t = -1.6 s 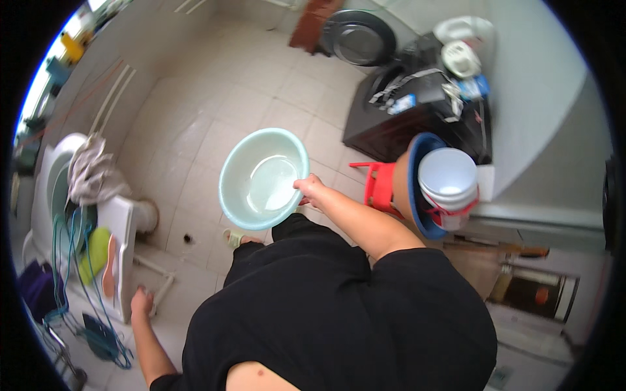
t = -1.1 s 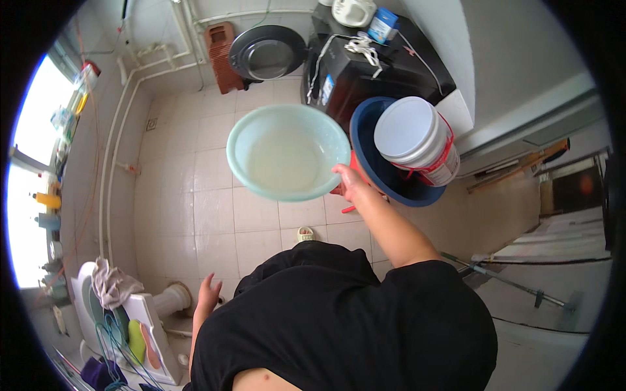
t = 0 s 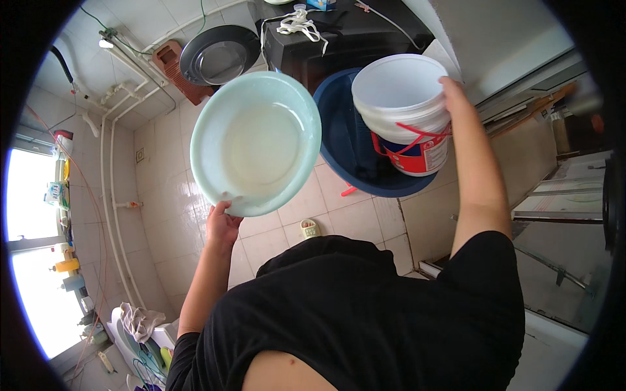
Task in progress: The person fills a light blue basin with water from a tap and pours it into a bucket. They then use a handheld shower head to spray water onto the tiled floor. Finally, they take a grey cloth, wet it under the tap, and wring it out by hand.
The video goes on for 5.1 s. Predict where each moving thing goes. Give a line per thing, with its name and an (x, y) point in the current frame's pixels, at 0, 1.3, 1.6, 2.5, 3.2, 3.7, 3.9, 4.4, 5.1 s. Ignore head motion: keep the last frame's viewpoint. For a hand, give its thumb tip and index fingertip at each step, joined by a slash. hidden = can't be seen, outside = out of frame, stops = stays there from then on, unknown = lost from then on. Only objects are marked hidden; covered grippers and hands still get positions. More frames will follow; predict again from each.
light blue plastic basin: (255, 144) (420, 125) (425, 134) (426, 160) (379, 74) (352, 82) stops
stack of white buckets with red handles: (404, 112) (366, 152) (369, 144) (364, 145) (406, 136) (398, 126) (395, 124) (390, 125) (390, 125)
left hand: (229, 202)/(226, 193) (383, 120)/(376, 118) (376, 122)/(374, 127) (375, 144)/(369, 149) (365, 101)/(359, 109) (350, 121)/(345, 118) (327, 139)/(325, 134) (93, 330)/(169, 301) (42, 277)/(49, 270)
right hand: (436, 81)/(436, 84) (459, 128)/(451, 123) (461, 144)/(454, 137) (440, 195)/(437, 184) (464, 94)/(457, 94) (398, 138)/(411, 111) (383, 149)/(385, 126) (300, 152)/(288, 143) (201, 155)/(193, 156)

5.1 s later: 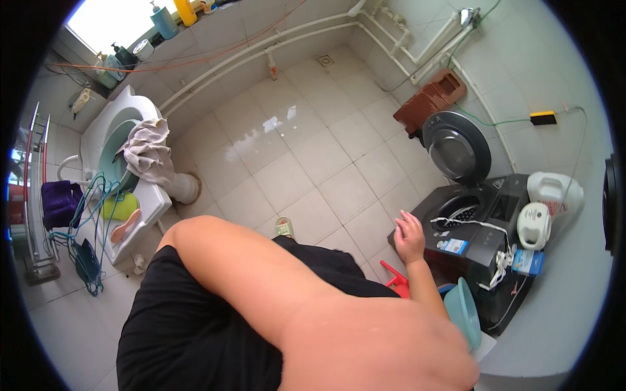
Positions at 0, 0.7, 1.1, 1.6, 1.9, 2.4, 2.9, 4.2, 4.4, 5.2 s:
left hand: outside (235, 213)/(230, 217) (284, 138)/(279, 138) (258, 105)/(256, 110) (284, 92)/(281, 97) (321, 70)/(322, 73) (345, 80)/(346, 83) (330, 82)/(333, 85) (334, 82)/(334, 85) (309, 25)/(304, 23)
right hand: (399, 229)/(398, 221) (430, 181)/(431, 179) (426, 131)/(425, 129) (414, 105)/(414, 107) (396, 76)/(395, 78) (362, 55)/(360, 56) (340, 67)/(341, 67) (331, 61)/(330, 63) (328, 61)/(325, 64) (321, 14)/(325, 22)

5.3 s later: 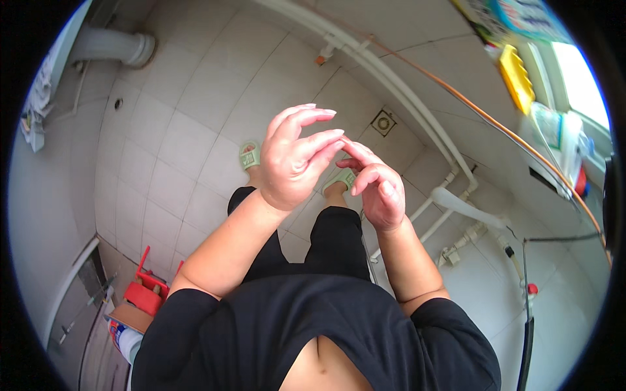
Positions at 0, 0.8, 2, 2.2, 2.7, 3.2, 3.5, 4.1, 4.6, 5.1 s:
metal shower hose with nozzle: (366, 206) (366, 206) (366, 206) (364, 251) (340, 242) (281, 170) (239, 170) (210, 146) (198, 138) (225, 102)
left hand: (335, 144)/(337, 132) (589, 153)/(583, 134) (346, 201)/(347, 193) (296, 219)/(298, 206) (199, 246)/(202, 234) (131, 229)/(136, 223) (113, 225)/(121, 223) (104, 214)/(114, 215) (100, 255)/(112, 249) (103, 260)/(110, 253)
right hand: (380, 184)/(356, 193) (482, 276)/(479, 275) (401, 362)/(409, 358) (392, 339)/(398, 335) (325, 296)/(325, 292) (217, 264)/(221, 259) (141, 242)/(152, 240) (118, 264)/(120, 250) (106, 266)/(113, 263) (105, 246)/(110, 239)

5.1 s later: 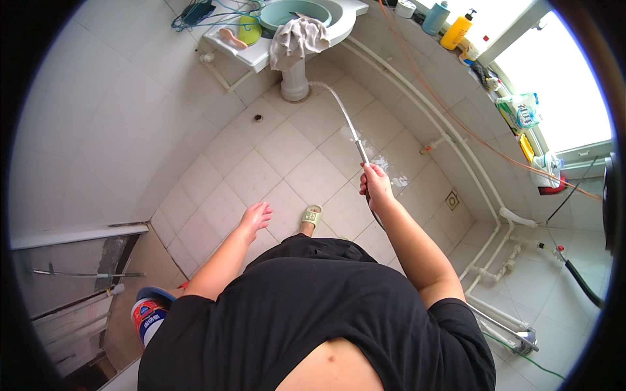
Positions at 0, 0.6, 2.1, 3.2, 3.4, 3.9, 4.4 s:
metal shower hose with nozzle: (364, 158) (405, 152) (392, 202) (386, 210) (386, 205) (407, 202) (398, 203)
left hand: (266, 203)/(270, 205) (264, 203)/(267, 205) (280, 200)/(280, 202) (281, 165)/(281, 169) (282, 163)/(281, 168) (313, 132)/(310, 137) (346, 125)/(341, 128)
right hand: (365, 166)/(363, 167) (402, 158)/(400, 159) (392, 203)/(391, 202) (384, 212)/(385, 212) (384, 207)/(384, 207) (407, 202)/(406, 203) (398, 206)/(398, 207)

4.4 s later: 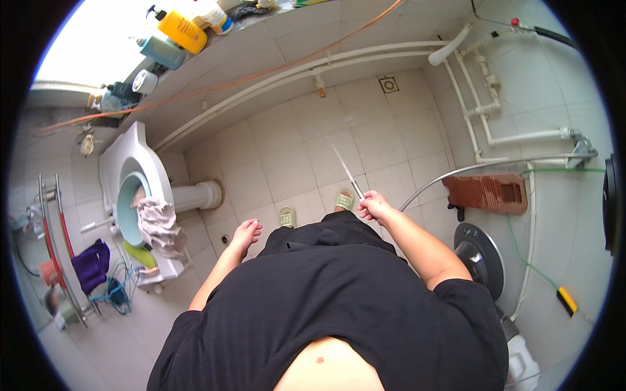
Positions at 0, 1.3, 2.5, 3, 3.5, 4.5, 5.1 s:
metal shower hose with nozzle: (359, 193) (343, 243) (358, 252) (355, 270) (371, 268) (375, 311) (405, 327)
left hand: (256, 221)/(258, 221) (228, 203)/(232, 202) (243, 234)/(245, 232) (246, 239)/(248, 236) (250, 235)/(252, 232) (261, 234)/(263, 232) (264, 237)/(266, 234)
right hand: (361, 201)/(363, 197) (340, 255)/(345, 250) (353, 263)/(358, 259) (353, 280)/(357, 276) (368, 278)/(373, 275) (374, 320)/(378, 316) (398, 336)/(401, 335)

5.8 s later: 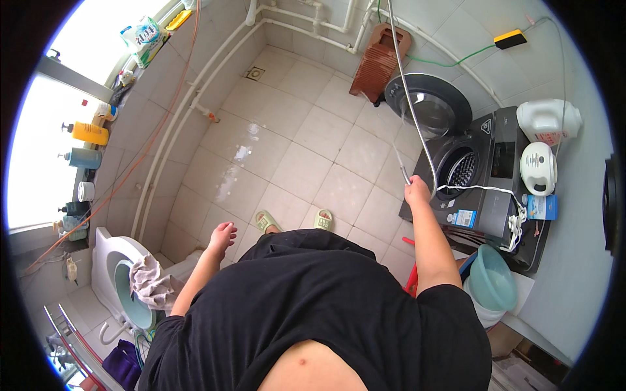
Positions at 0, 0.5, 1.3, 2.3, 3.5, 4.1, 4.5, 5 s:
metal shower hose with nozzle: (406, 176) (388, 155) (367, 113) (380, 106) (382, 154) (350, 174) (322, 174) (278, 160)
left hand: (232, 224)/(233, 224) (227, 226)/(230, 226) (223, 227)/(226, 226) (223, 222)/(226, 221) (224, 216)/(227, 216) (225, 218)/(228, 217) (218, 221)/(222, 220) (179, 230)/(184, 227)
right hand: (408, 186)/(411, 182) (391, 164)/(393, 160) (368, 121)/(371, 117) (383, 112)/(385, 110) (385, 163)/(387, 157) (356, 182)/(357, 175) (330, 181)/(331, 175) (283, 166)/(284, 159)

